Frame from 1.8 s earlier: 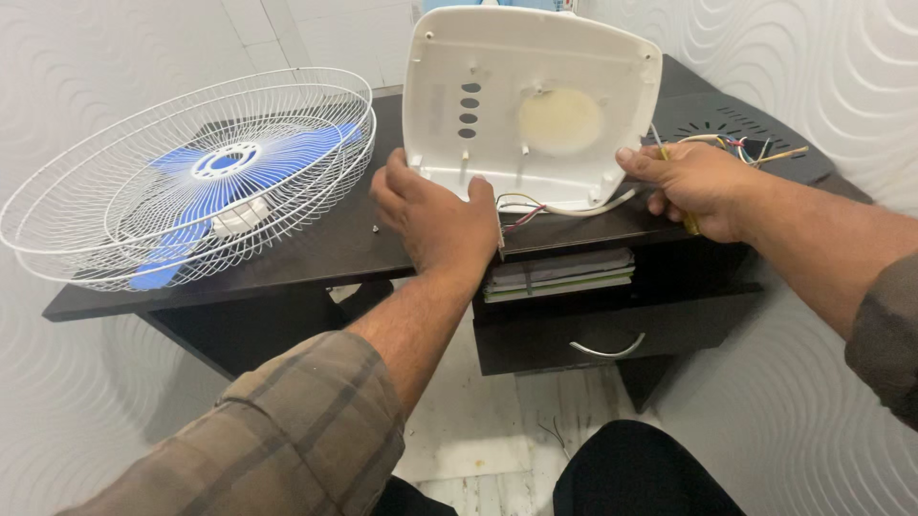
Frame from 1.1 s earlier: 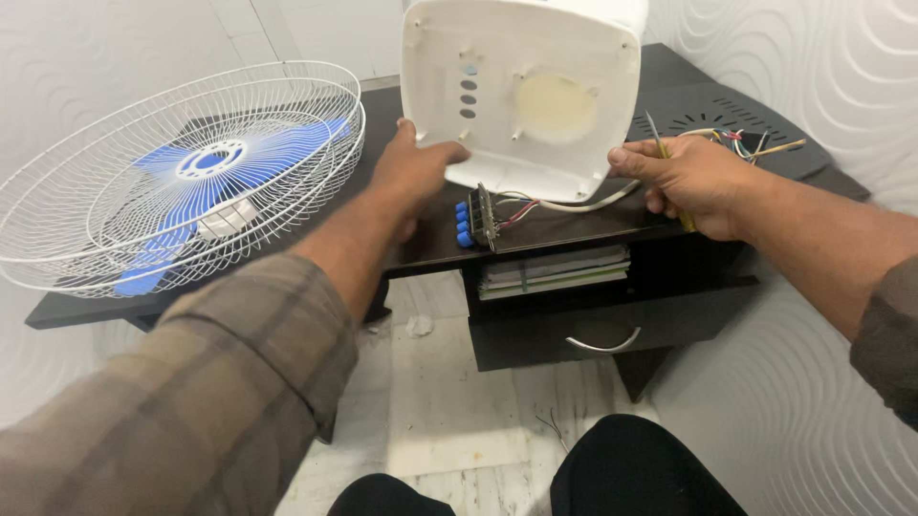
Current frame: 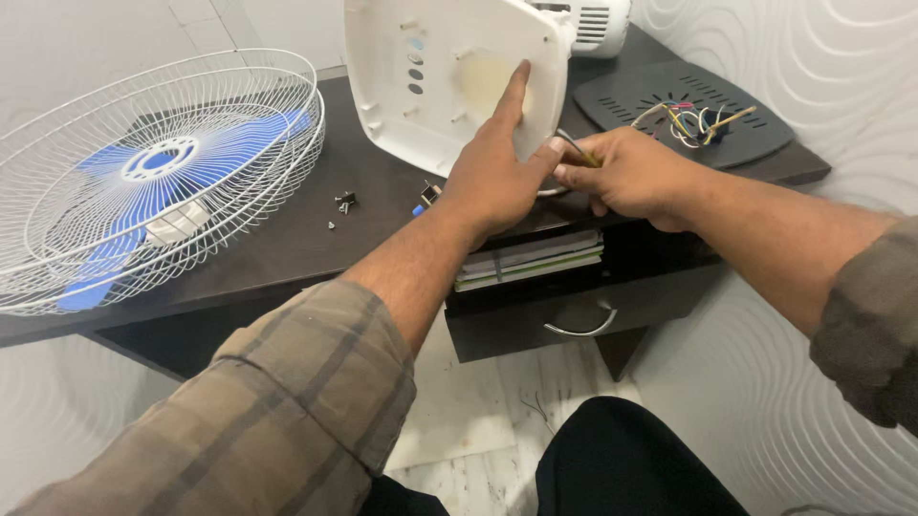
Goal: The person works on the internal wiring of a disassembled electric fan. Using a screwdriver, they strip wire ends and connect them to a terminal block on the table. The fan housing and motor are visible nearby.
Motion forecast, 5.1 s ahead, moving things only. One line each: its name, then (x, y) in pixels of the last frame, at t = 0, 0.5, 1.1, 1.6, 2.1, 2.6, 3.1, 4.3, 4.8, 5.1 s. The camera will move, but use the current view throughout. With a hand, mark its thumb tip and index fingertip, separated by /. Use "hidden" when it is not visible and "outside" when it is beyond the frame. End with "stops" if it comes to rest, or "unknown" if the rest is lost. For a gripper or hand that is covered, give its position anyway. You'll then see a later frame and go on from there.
white fan stand with motor housing: (480, 75) (484, 68) (502, 65) stops
yellow-handled screwdriver: (590, 159) (592, 159) (617, 166) (613, 166) (614, 163) (614, 159) (522, 191) (546, 163) (517, 170) (532, 156)
switch block with blue buttons: (429, 199) (429, 199) (429, 199) (429, 199) (429, 199) (427, 239) (406, 222) (404, 216) stops
cream sleeved cable with coloured wires: (631, 129) (621, 131) (591, 184) (587, 182) (591, 178) (592, 177) (599, 158) (608, 145) (597, 156) (603, 149)
left hand: (561, 146)/(524, 56) (563, 131)/(466, 65) (508, 144)/(452, 50) (402, 121)/(389, 81) (417, 151)/(373, 108) (475, 252)/(431, 181) (465, 241)/(436, 177) (451, 232)/(433, 178) (451, 238)/(432, 179) (443, 237)/(429, 176)
right hand: (554, 173)/(547, 189) (568, 180)/(560, 177) (598, 187)/(599, 174) (595, 184)/(597, 173) (598, 181)/(601, 171) (595, 181)/(598, 174) (501, 204)/(498, 171) (510, 193)/(510, 180) (489, 187)/(499, 198) (499, 173)/(495, 173)

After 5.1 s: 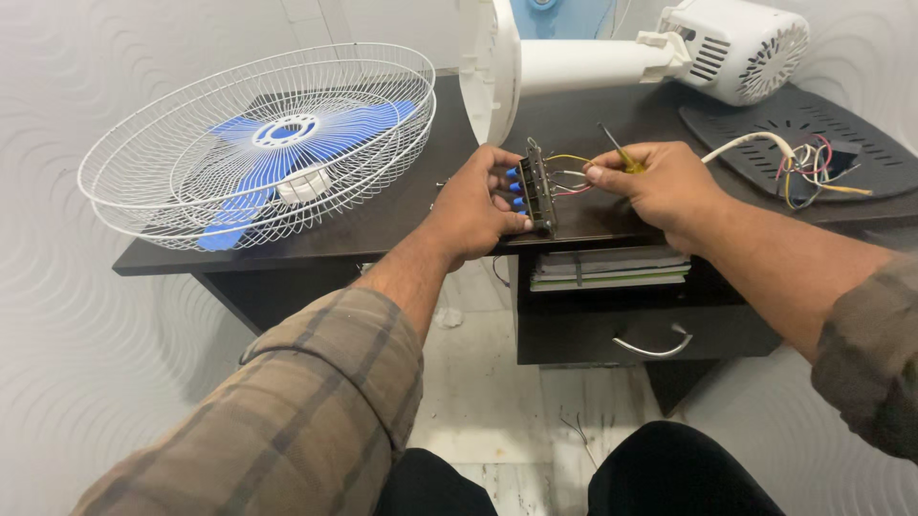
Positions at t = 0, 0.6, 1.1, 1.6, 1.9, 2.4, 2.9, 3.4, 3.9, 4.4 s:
yellow-handled screwdriver: (627, 159) (616, 175) (615, 176) (614, 176) (618, 170) (625, 165) (619, 170) (592, 184) (588, 187) (593, 182)
switch block with blue buttons: (531, 188) (517, 183) (516, 187) (522, 185) (510, 177) (518, 203) (534, 198) (532, 195) (540, 192) (541, 192)
cream sleeved cable with coloured wires: (706, 159) (697, 167) (698, 166) (696, 166) (691, 158) (698, 153) (694, 159) (677, 162) stops
left hand: (526, 228)/(520, 168) (519, 223)/(510, 152) (519, 224)/(524, 165) (535, 204)/(527, 172) (519, 204)/(522, 176) (520, 226)/(530, 195) (551, 229)/(537, 190) (564, 212)/(536, 195) (550, 202)/(540, 202) (542, 191)/(539, 202)
right hand: (590, 173)/(585, 172) (583, 205)/(582, 196) (582, 200)/(582, 199) (581, 200)/(582, 197) (582, 191)/(579, 184) (591, 193)/(595, 181) (582, 185)/(569, 173) (569, 205)/(565, 206) (565, 209)/(563, 210) (568, 202)/(566, 205)

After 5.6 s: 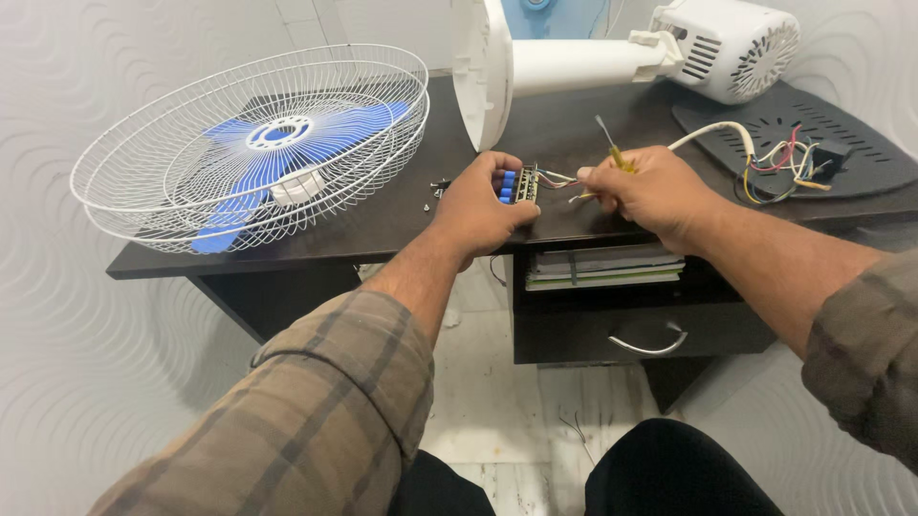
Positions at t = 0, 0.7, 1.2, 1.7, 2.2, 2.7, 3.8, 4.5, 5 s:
yellow-handled screwdriver: (620, 158) (604, 160) (612, 150) (588, 173) (594, 164) (588, 164) (594, 166) stops
switch block with blue buttons: (521, 186) (536, 200) (533, 197) (535, 201) (535, 198) (537, 203) (536, 198) (523, 188) (519, 177)
left hand: (533, 213)/(518, 169) (560, 238)/(550, 180) (556, 228)/(546, 181) (560, 232)/(546, 184) (558, 230)/(545, 180) (560, 238)/(558, 186) (558, 232)/(542, 177) (535, 213)/(526, 170) (508, 200)/(496, 189)
right hand: (583, 174)/(594, 195) (575, 182)/(573, 185) (583, 177)/(617, 155) (565, 197)/(566, 196) (571, 189)/(573, 198) (584, 191)/(584, 207) (585, 194)/(573, 194) (579, 187)/(584, 196) (575, 188)/(572, 191)

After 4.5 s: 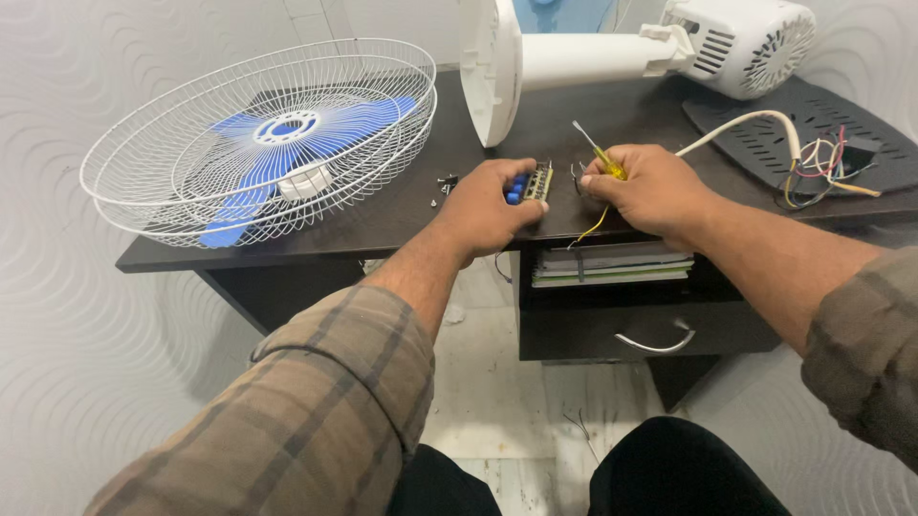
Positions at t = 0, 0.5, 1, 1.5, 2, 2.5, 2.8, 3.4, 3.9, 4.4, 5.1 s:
yellow-handled screwdriver: (605, 161) (605, 163) (653, 137) (622, 169) (603, 185) (607, 184) (619, 174) (629, 167) (615, 177) (617, 172) (662, 132)
switch block with blue buttons: (531, 185) (526, 174) (519, 159) stops
cream sleeved cable with coloured wires: (684, 152) (686, 153) (701, 135) (682, 139) (667, 147) (675, 147) (694, 149) (701, 143) (694, 152) (706, 156) (743, 153)
left hand: (542, 210)/(533, 167) (514, 197)/(502, 186) (515, 206)/(510, 173) (521, 196)/(511, 172) (553, 196)/(553, 165) (561, 203)/(552, 206) (548, 190)/(539, 200) (535, 179)/(535, 188) (560, 197)/(561, 194) (547, 192)/(546, 206) (535, 183)/(521, 181)
right hand: (585, 184)/(591, 193) (582, 185)/(579, 188) (616, 158)/(616, 152) (601, 199)/(598, 174) (590, 205)/(580, 198) (593, 208)/(588, 203) (603, 202)/(596, 198) (610, 196)/(600, 190) (598, 201)/(592, 193) (604, 200)/(601, 195) (630, 160)/(625, 157)

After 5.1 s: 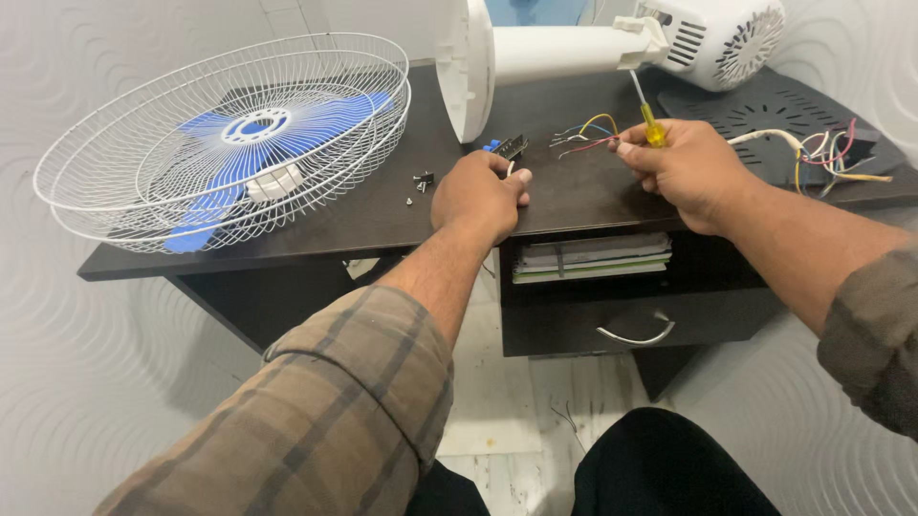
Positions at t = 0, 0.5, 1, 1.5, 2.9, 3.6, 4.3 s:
yellow-handled screwdriver: (650, 122) (645, 124) (644, 125) (628, 145) (613, 160) (611, 162) (610, 166)
cream sleeved cable with coloured wires: (730, 142) (725, 143) (725, 142) (709, 135) (703, 144) (668, 129) (653, 134)
short white wire piece: (511, 169) (540, 194) (534, 184) stops
left hand: (524, 176)/(510, 175) (533, 187)/(500, 177) (542, 212)/(543, 201) (529, 194)/(532, 165) (592, 201)/(553, 138) (543, 184)/(534, 197) (562, 189)/(551, 216)
right hand: (618, 151)/(613, 148) (617, 154)/(613, 153) (618, 155)/(612, 153) (604, 174)/(593, 165) (595, 191)/(591, 184) (594, 199)/(599, 185) (595, 195)/(600, 192)

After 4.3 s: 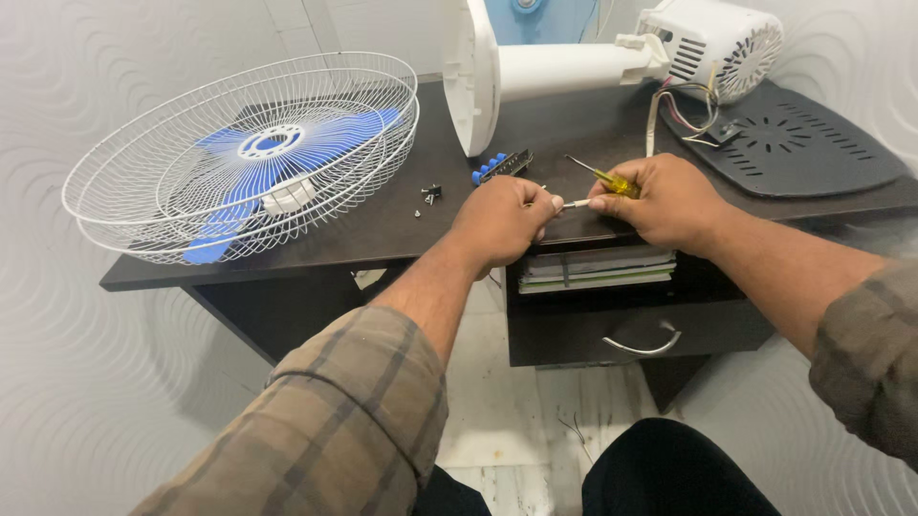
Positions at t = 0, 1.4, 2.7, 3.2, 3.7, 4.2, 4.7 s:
yellow-handled screwdriver: (608, 179) (613, 177) (606, 172) (672, 137) (733, 116) (754, 124) (766, 127)
cream sleeved cable with coloured wires: (650, 148) (646, 147) (613, 186) (615, 148) (639, 142) (647, 158) (658, 166)
left hand: (562, 202)/(551, 228) (553, 202)/(545, 225) (561, 217)/(558, 213) (507, 190)/(505, 207) (505, 201)/(501, 228) (509, 216)/(505, 241) (513, 222)/(516, 250)
right hand: (594, 208)/(600, 204) (597, 207)/(594, 205) (610, 201)/(603, 191) (695, 134)/(679, 138) (772, 113)/(741, 108) (777, 123)/(769, 124) (788, 131)/(775, 129)

